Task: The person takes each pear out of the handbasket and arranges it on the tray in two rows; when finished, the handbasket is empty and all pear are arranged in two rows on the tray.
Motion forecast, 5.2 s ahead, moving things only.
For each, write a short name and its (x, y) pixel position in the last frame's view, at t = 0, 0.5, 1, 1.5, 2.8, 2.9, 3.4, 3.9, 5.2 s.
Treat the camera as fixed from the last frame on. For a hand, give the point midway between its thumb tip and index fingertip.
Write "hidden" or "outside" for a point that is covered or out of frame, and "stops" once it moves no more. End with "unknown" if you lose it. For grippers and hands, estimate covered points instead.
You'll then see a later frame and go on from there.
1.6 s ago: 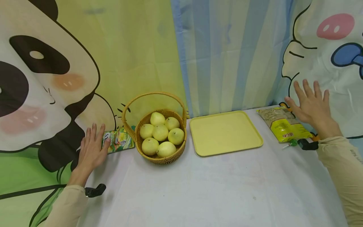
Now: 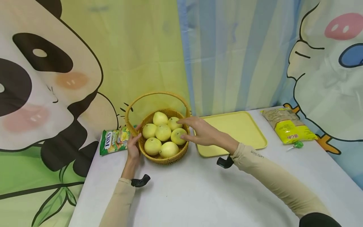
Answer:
yellow pear: (163, 132) (163, 132) (162, 133) (162, 132) (205, 110) (205, 111) (202, 119) stops
right hand: (178, 130) (163, 130) (157, 131) (156, 131) (200, 107) (200, 108) (197, 115) (196, 115) (195, 114)

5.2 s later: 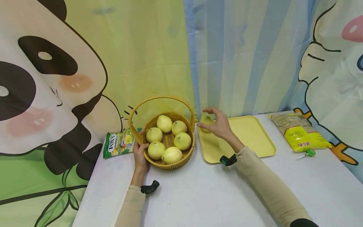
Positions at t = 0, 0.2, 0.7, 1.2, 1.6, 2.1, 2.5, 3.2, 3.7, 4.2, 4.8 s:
yellow pear: (183, 141) (183, 141) (183, 141) (180, 141) (180, 142) (180, 143) (184, 137) (220, 121) (227, 123) (223, 123) (223, 123)
right hand: (200, 118) (195, 125) (175, 139) (176, 140) (177, 143) (176, 144) (180, 139) (216, 118) (224, 118) stops

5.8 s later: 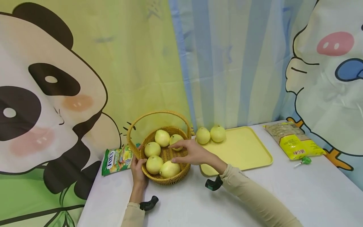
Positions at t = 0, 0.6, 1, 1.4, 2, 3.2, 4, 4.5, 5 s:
yellow pear: (170, 169) (168, 170) (168, 168) (178, 161) (206, 142) (233, 130) stops
right hand: (169, 156) (163, 170) (162, 168) (172, 160) (202, 140) (233, 123) (234, 127) stops

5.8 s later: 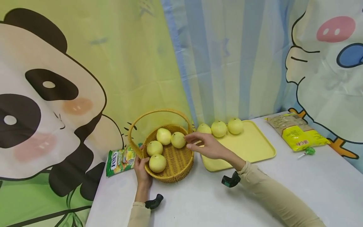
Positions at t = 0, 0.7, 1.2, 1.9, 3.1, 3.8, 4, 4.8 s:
yellow pear: (158, 163) (158, 163) (159, 166) (168, 157) (238, 111) (250, 119) (251, 123) (249, 122)
right hand: (185, 142) (153, 153) (153, 166) (163, 158) (236, 107) (247, 114) stops

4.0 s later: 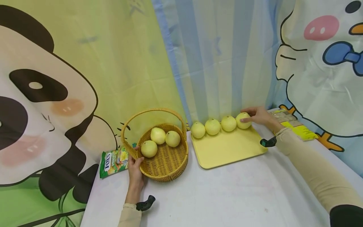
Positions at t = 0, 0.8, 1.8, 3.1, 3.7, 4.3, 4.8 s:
yellow pear: (172, 139) (172, 139) (172, 139) (168, 142) (166, 152) (175, 155) (200, 142)
right hand: (240, 114) (239, 112) (184, 136) (162, 144) (161, 157) (168, 156) (193, 143)

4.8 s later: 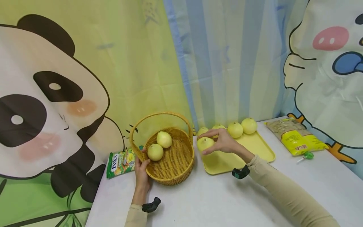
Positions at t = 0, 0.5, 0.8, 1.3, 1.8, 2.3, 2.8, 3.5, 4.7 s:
right hand: (199, 146) (204, 149) (204, 149) (202, 148) (202, 147) (191, 144) (169, 139) (162, 136) (161, 146)

